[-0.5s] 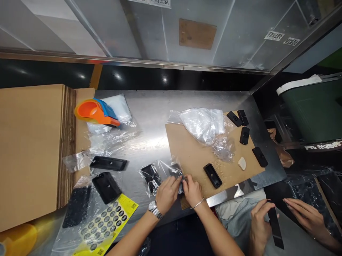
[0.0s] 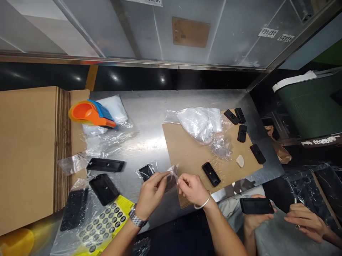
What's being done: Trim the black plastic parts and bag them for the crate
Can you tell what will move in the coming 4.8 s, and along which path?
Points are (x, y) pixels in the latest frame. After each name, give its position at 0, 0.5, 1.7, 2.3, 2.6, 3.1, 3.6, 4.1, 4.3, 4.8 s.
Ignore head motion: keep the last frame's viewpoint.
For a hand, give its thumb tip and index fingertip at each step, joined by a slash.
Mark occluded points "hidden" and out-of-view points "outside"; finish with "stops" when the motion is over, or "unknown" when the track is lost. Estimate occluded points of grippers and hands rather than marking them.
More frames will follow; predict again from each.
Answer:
black plastic part: (170, 186) (167, 184) (165, 170) stops
clear plastic bag: (171, 178) (168, 184) (165, 169) stops
black plastic part: (211, 174) (211, 174) (189, 181) (189, 175) stops
clear plastic bag: hidden hidden hidden hidden (218, 145) (217, 145) (204, 153) (191, 184) (194, 184) (196, 189)
left hand: (166, 178)/(171, 174) (170, 181)/(173, 186) (181, 172)/(187, 166) (188, 172)/(185, 164) (185, 172)/(183, 164) (202, 152)/(204, 152) (199, 152)/(199, 155) (189, 173)/(188, 177) (187, 180)/(186, 179) (189, 191)/(186, 188)
right hand: (180, 180)/(179, 187) (173, 201)/(172, 203) (206, 185)/(201, 185) (214, 131)/(215, 130) (214, 127)/(216, 125) (257, 153)/(258, 148) (202, 167)/(202, 163) (204, 181)/(203, 185) (197, 193)/(200, 195) (197, 192)/(199, 199)

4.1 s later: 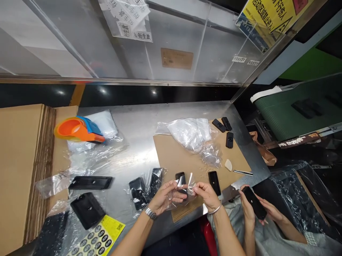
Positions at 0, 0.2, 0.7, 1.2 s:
clear plastic bag: (182, 193) (185, 192) (187, 197) (175, 195)
left hand: (179, 182)/(179, 186) (178, 188)/(177, 188) (180, 200)/(177, 198) (166, 198)/(170, 193)
right hand: (194, 188)/(194, 192) (187, 201)/(191, 203) (188, 200)/(190, 207) (205, 186)/(201, 183)

